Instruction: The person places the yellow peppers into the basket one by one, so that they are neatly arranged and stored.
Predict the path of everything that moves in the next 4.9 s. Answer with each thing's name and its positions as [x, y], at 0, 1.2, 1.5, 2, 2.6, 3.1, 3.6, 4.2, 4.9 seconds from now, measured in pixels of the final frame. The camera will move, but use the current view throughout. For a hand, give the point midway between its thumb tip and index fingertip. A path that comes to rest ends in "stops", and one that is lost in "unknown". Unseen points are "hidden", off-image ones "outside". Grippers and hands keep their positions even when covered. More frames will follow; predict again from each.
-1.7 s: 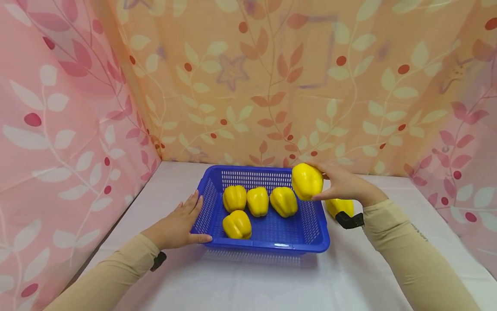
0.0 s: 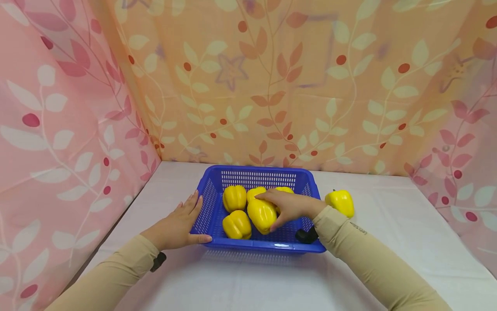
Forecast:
yellow bell pepper: [262, 215] [261, 224] stops
right hand: [261, 215] [259, 224] [259, 224] [262, 221] [270, 204] [284, 191] [305, 179] [323, 178] [336, 188]

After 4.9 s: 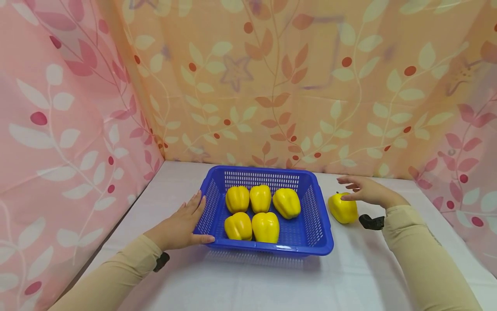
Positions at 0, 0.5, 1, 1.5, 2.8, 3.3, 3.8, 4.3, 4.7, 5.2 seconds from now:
yellow bell pepper: [342, 207] [342, 208] [344, 210] [343, 211] [345, 199] [345, 188] [325, 187] [309, 193] [301, 203] [296, 213]
right hand: [340, 190] [340, 199] [343, 205] [346, 207] [350, 198] [347, 188] [328, 186] [311, 194] [303, 203] [297, 212]

